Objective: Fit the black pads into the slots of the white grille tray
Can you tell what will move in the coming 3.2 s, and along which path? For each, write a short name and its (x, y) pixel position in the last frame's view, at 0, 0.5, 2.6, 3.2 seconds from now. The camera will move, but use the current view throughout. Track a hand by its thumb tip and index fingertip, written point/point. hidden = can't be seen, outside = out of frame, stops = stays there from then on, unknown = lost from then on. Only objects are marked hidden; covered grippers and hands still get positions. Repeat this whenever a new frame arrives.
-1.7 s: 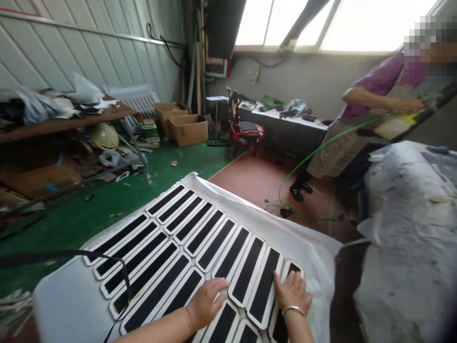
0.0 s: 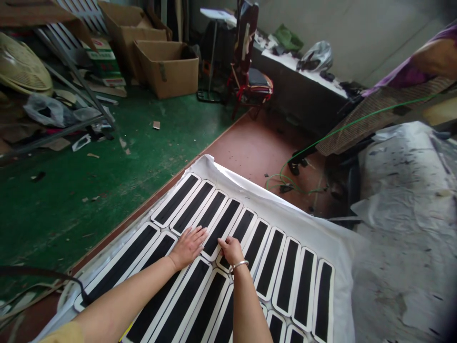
right hand: (218, 239)/(221, 246) (220, 238)/(224, 245) (227, 170)/(230, 170) (191, 157)/(197, 162)

